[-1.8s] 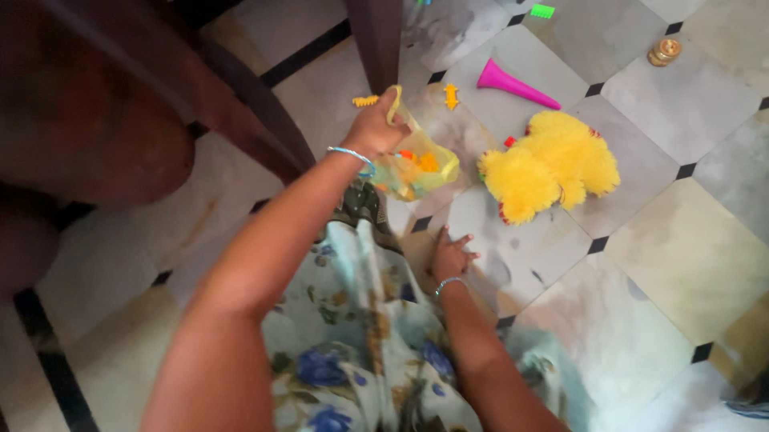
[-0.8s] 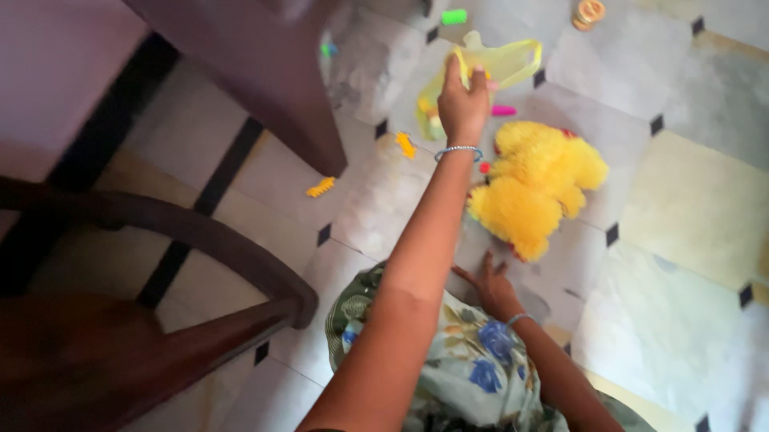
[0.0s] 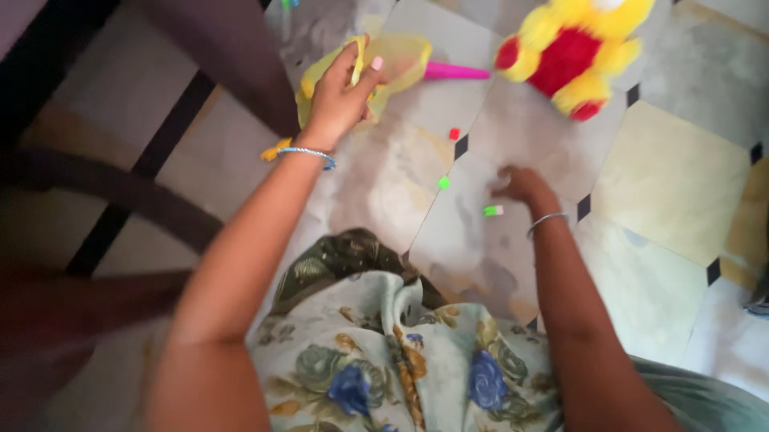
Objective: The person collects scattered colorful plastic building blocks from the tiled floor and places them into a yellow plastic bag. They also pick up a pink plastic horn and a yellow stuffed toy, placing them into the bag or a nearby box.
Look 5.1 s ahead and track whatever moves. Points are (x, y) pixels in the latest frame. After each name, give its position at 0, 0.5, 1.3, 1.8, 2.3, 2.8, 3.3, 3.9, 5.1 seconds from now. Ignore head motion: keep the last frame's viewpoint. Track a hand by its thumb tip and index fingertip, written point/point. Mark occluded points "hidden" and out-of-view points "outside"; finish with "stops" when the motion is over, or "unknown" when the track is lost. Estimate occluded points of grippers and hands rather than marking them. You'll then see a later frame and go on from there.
yellow plastic bag: (370, 70) (394, 177) (411, 190) (409, 199) (411, 192) (404, 187) (410, 192) (332, 192) (377, 166)
yellow and red teddy bear: (571, 54) (584, 32) stops
small green block: (443, 184) (447, 197) (437, 139) (439, 146) (430, 147) (425, 155) hidden hidden hidden
green and white block: (493, 210) (476, 196) (434, 161) (431, 166) (421, 171) (412, 175) hidden hidden hidden
left hand: (378, 60)/(368, 38) (385, 124)/(382, 133) (425, 168)/(418, 121) (424, 165)/(424, 128) (416, 153)/(408, 127) (412, 159)/(404, 128) (412, 146)/(397, 131) (321, 167)/(319, 176) (310, 125)/(323, 119)
right hand: (492, 193)/(503, 167) (447, 204)/(442, 181) (451, 136)/(440, 136) (449, 146)/(438, 146) (424, 156)/(425, 146) (423, 161)/(419, 156) (409, 156)/(408, 156) (446, 150)/(447, 123) (418, 179)/(415, 171)

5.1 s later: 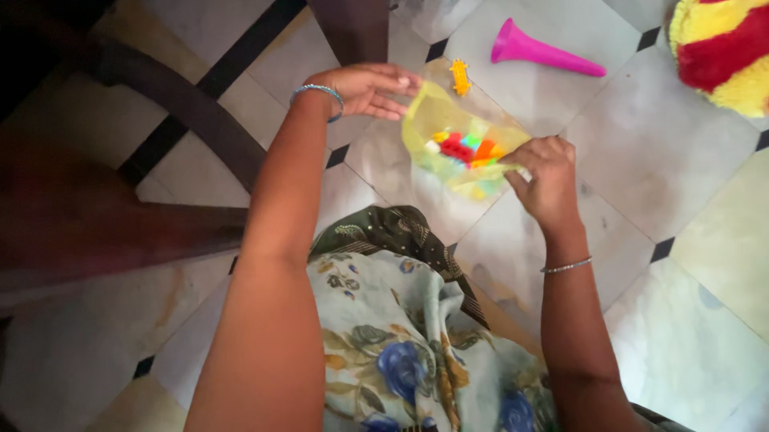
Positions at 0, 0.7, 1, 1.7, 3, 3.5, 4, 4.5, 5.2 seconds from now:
yellow plastic bag: (463, 150) (491, 150) (491, 150) (491, 150) (491, 150) (491, 150) (496, 147) (493, 151) (494, 144)
long yellow block: hidden (356, 94) (394, 97) (521, 105) (490, 172) hidden hidden hidden hidden
long yellow block: (460, 78) (460, 78) (460, 78) (460, 78) (455, 31) (518, 110) hidden hidden hidden
left hand: (404, 85)/(417, 82) (356, 131)/(364, 95) (362, 122)/(368, 100) (530, 120)/(532, 90) (454, 54)/(472, 42) (489, 108)/(525, 101) (482, 140)/(496, 114) (509, 114)/(494, 102) (479, 103)/(475, 103)
right hand: (505, 177)/(505, 167) (545, 164)/(555, 154) (531, 181)/(545, 160) (538, 183)/(546, 171) (539, 170)/(546, 156) (519, 205)/(524, 190) (508, 223)/(511, 215) (474, 189)/(507, 143) (547, 106)/(544, 95)

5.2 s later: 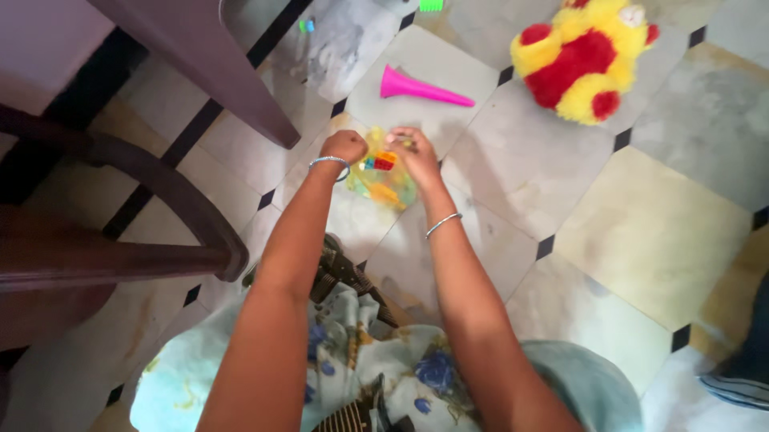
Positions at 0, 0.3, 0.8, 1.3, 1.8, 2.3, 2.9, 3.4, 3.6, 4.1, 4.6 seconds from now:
yellow plastic bag: (382, 174) (420, 134) (483, 133) (530, 103) (550, 118) (522, 145) (525, 151) stops
blue and green block: (306, 25) (306, 25) (306, 25) (306, 25) (306, 25) (306, 25) (306, 25) (331, 22) (341, 21) (366, 18) hidden
left hand: (363, 144)/(363, 144) (394, 97)/(398, 93) (477, 69)/(469, 73) (551, 28)/(556, 29) (573, 59)/(579, 55) (536, 71)/(545, 59) (351, 19)/(345, 3) (318, 45)/(306, 31) (319, 48)/(309, 37) (366, 22)/(364, 9) (412, 28)/(410, 37)
right hand: (388, 140)/(392, 132) (467, 90)/(460, 92) (571, 108)/(558, 93) (620, 118)/(614, 95) (578, 143)/(582, 126) (539, 131)/(551, 127) (407, 144)/(410, 101) (404, 169)/(399, 116) (406, 159)/(397, 109) (409, 150)/(396, 109) (404, 169)/(400, 122)

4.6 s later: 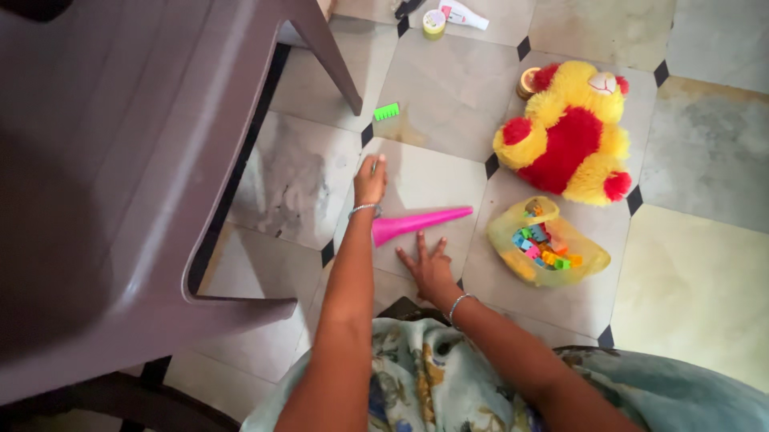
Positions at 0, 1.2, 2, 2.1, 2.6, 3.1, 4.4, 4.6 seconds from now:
yellow plastic bag: (543, 245) (543, 245) (543, 245) (543, 245) (543, 245) (540, 254) (513, 264) (501, 244)
blue and green block: hidden hidden hidden hidden (564, 235) (542, 239) hidden hidden
long green block: (386, 112) (417, 146) (508, 187) (528, 218) (583, 207) (550, 227) hidden hidden
left hand: (382, 156)/(381, 162) (427, 146)/(419, 144) (496, 179)/(501, 179) (520, 201)/(514, 201) (559, 229)/(555, 212) (529, 227)/(531, 221) (503, 205)/(507, 219) (521, 209)/(526, 217)
right hand: (423, 300)/(400, 250) (453, 281)/(432, 224) (546, 203)/(499, 203) (557, 201)/(505, 203) (574, 199)/(551, 203) (539, 235)/(547, 216) (528, 281)/(520, 268) (527, 256)/(520, 250)

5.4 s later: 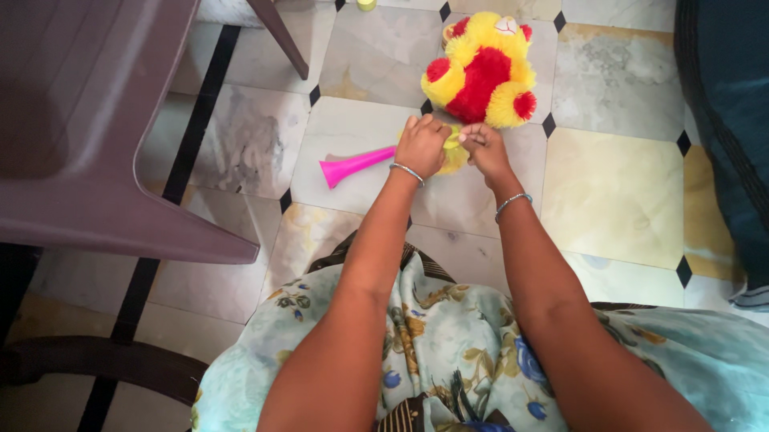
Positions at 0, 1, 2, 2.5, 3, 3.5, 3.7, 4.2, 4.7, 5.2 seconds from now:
yellow plastic bag: (449, 151) (430, 171) (423, 172) (429, 178) (423, 168) (440, 164) (438, 163) (410, 165) (403, 177) (398, 165)
pink plastic horn: (358, 162) (358, 162) (358, 162) (358, 162) (358, 162) (358, 162) (352, 155) (412, 68) (421, 127) (411, 120)
left hand: (440, 149)/(448, 138) (440, 141)/(437, 148) (415, 155)/(418, 150) (392, 169)/(394, 170) (440, 197)/(423, 155) (437, 200)/(424, 174) (435, 199)/(432, 176) (420, 188)/(407, 163) (392, 161)/(364, 173) (395, 158)/(393, 160)
right hand: (461, 139)/(463, 135) (437, 129)/(443, 128) (443, 149)/(446, 147) (471, 163)/(467, 161) (431, 148)/(433, 143) (403, 180)/(389, 168) (399, 185)/(386, 166) (429, 115)/(436, 107) (417, 177)/(423, 173) (422, 169)/(420, 163)

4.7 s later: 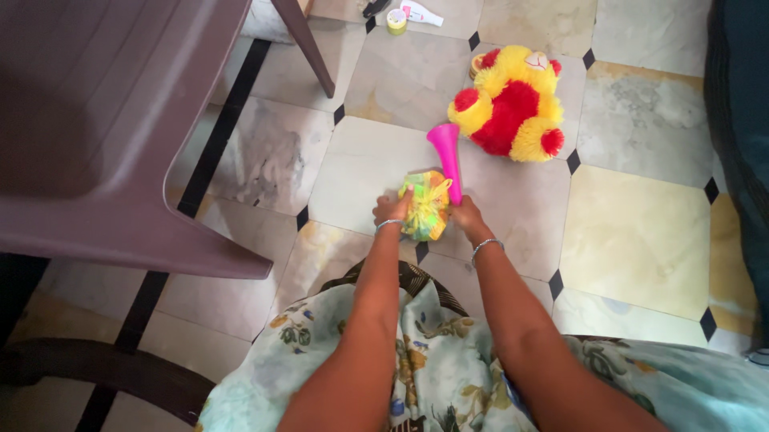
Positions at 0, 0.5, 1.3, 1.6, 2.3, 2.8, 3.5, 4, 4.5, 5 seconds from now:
yellow plastic bag: (425, 205) (422, 198) (398, 119) (418, 80) (553, 158) hidden hidden hidden hidden hidden
pink plastic horn: (449, 160) (438, 150) (464, 52) (438, 18) (714, 127) hidden hidden hidden hidden hidden
left hand: (412, 186)/(382, 195) (417, 185)/(414, 184) (371, 123)/(390, 114) (392, 75)/(413, 75) (505, 131)/(536, 146) unknown
right hand: (438, 205)/(444, 201) (442, 196)/(441, 189) (457, 122)/(452, 119) (454, 87)/(459, 80) (666, 264)/(666, 246) unknown

